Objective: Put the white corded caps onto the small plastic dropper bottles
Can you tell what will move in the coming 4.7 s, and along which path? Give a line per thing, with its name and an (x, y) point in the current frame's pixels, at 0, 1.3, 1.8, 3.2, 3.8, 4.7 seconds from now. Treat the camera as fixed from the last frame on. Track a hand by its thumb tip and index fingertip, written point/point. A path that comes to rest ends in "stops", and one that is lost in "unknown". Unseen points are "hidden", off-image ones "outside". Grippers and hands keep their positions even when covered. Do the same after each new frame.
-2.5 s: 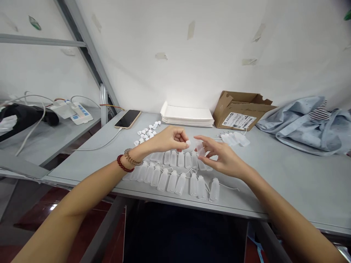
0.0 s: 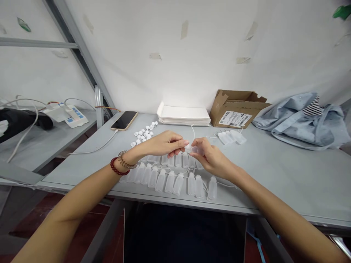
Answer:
translucent plastic dropper bottle: (192, 150) (211, 138) hidden hidden hidden hidden
translucent plastic dropper bottle: (205, 164) (205, 164) (205, 164) (208, 157) (193, 148) (188, 149)
white corded cap: (187, 146) (204, 136) hidden hidden hidden hidden
white corded cap: hidden hidden hidden (158, 125) (188, 136) (186, 140)
left hand: (191, 144)/(177, 155) (186, 142)/(190, 130) (155, 123)/(157, 119) (160, 126)/(162, 126) (189, 136)/(188, 131) (184, 140)/(186, 140)
right hand: (192, 153)/(193, 148) (211, 137)/(215, 138) (230, 131)/(232, 129) (206, 166)/(203, 152) (194, 157)/(189, 136) (196, 155)/(185, 141)

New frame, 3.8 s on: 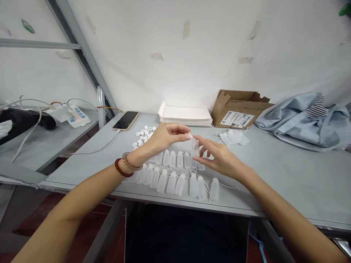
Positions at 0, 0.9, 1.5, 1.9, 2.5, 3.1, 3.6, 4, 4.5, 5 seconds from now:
white corded cap: (190, 136) (187, 140) (188, 143) (187, 145) (189, 146) (188, 146) (190, 145) (189, 147) (189, 150) (187, 149)
left hand: (191, 137)/(190, 131) (186, 140)/(187, 140) (189, 143)/(192, 143) (187, 144)/(191, 142) (192, 148)/(192, 144) (190, 151)/(193, 145) (192, 148)/(194, 139) (191, 147)/(192, 148) (192, 150)/(185, 156) (193, 146)/(177, 157)
right hand: (195, 158)/(191, 136) (198, 155)/(187, 141) (199, 159)/(189, 143) (198, 160)/(190, 143) (194, 156)/(190, 146) (193, 157)/(191, 145) (196, 154)/(190, 142) (195, 154)/(191, 143) (193, 155)/(195, 143) (192, 155)/(195, 147)

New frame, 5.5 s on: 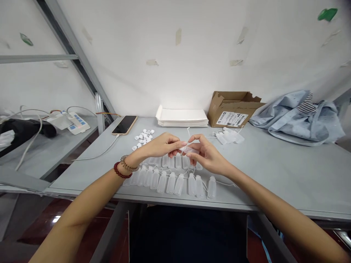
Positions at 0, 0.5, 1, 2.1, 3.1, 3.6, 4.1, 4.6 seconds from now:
translucent plastic dropper bottle: (189, 150) (188, 150) (191, 151) (194, 152) (227, 134) hidden hidden hidden
white corded cap: (183, 147) (183, 146) (184, 148) (188, 149) (224, 130) hidden hidden hidden
left hand: (188, 144)/(175, 156) (188, 142)/(175, 154) (187, 147)/(178, 155) (188, 151)/(186, 155) (150, 127)/(150, 128) (153, 132)/(153, 133) (154, 132)/(154, 133) (155, 132)/(157, 131)
right hand: (187, 153)/(190, 144) (187, 153)/(188, 144) (187, 153)/(191, 144) (192, 150)/(203, 150) (224, 133)/(225, 133) (205, 142)/(208, 143) (196, 173)/(194, 157) (198, 169)/(196, 155)

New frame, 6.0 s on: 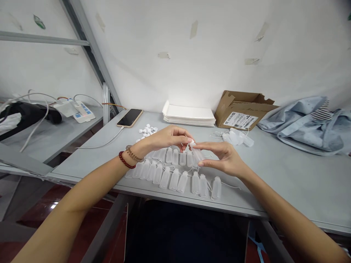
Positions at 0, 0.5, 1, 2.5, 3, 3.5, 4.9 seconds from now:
translucent plastic dropper bottle: (198, 154) (196, 149) (195, 148) (198, 148) (195, 148) (194, 147) (242, 136)
left hand: (194, 141)/(195, 146) (193, 137)/(193, 143) (194, 139)/(194, 145) (194, 143)/(188, 148) (194, 144)/(182, 150) (193, 140)/(179, 151) (158, 119)/(157, 121)
right hand: (198, 166)/(191, 146) (197, 159)/(191, 149) (198, 153)/(192, 155) (200, 148)/(210, 148) (196, 150)/(205, 153) (198, 150)/(204, 154) (241, 134)/(244, 136)

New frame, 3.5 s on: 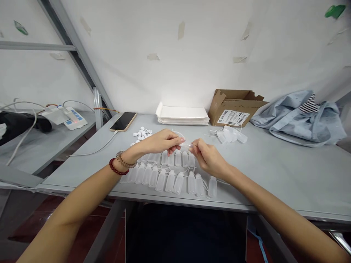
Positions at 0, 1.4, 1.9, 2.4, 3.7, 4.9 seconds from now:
translucent plastic dropper bottle: (188, 148) (235, 133) hidden hidden hidden hidden
translucent plastic dropper bottle: (191, 160) (191, 160) (191, 160) (192, 159) (189, 146) (190, 144)
white corded cap: hidden hidden hidden (153, 132) (185, 136) (183, 138)
left hand: (187, 141)/(173, 153) (152, 121)/(151, 124) (152, 131)/(151, 133) (154, 133)/(153, 134) (185, 136)/(186, 134) (183, 134)/(182, 136)
right hand: (192, 150)/(198, 154) (235, 131)/(237, 133) (214, 135)/(220, 141) (191, 167)/(185, 151) (191, 156)/(186, 138) (194, 149)/(184, 144)

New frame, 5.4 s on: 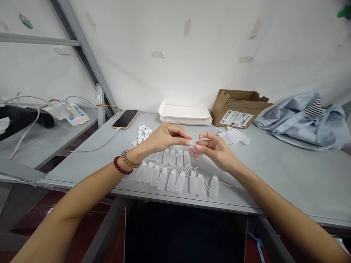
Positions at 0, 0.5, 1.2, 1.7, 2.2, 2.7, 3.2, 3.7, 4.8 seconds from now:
translucent plastic dropper bottle: (196, 148) (197, 144) (196, 147) (195, 146) (198, 148) (197, 148) (213, 146) (232, 134) (245, 137)
white corded cap: (191, 143) (190, 137) (188, 141) (189, 142) (191, 144) (192, 144) (207, 136) (231, 126) (240, 130)
left hand: (191, 144)/(191, 142) (192, 142)/(193, 127) (190, 138)/(186, 143) (191, 137)/(179, 148) (192, 147)/(192, 146) (195, 140)/(182, 151) (208, 134)/(198, 139) (235, 126)/(225, 139) (150, 127)/(150, 130)
right hand: (196, 146)/(200, 143) (199, 142)/(192, 137) (196, 143)/(194, 137) (194, 144)/(196, 138) (198, 144)/(201, 140) (198, 142)/(203, 141) (212, 133)/(214, 136) (241, 127)/(242, 130) (246, 133)/(253, 133)

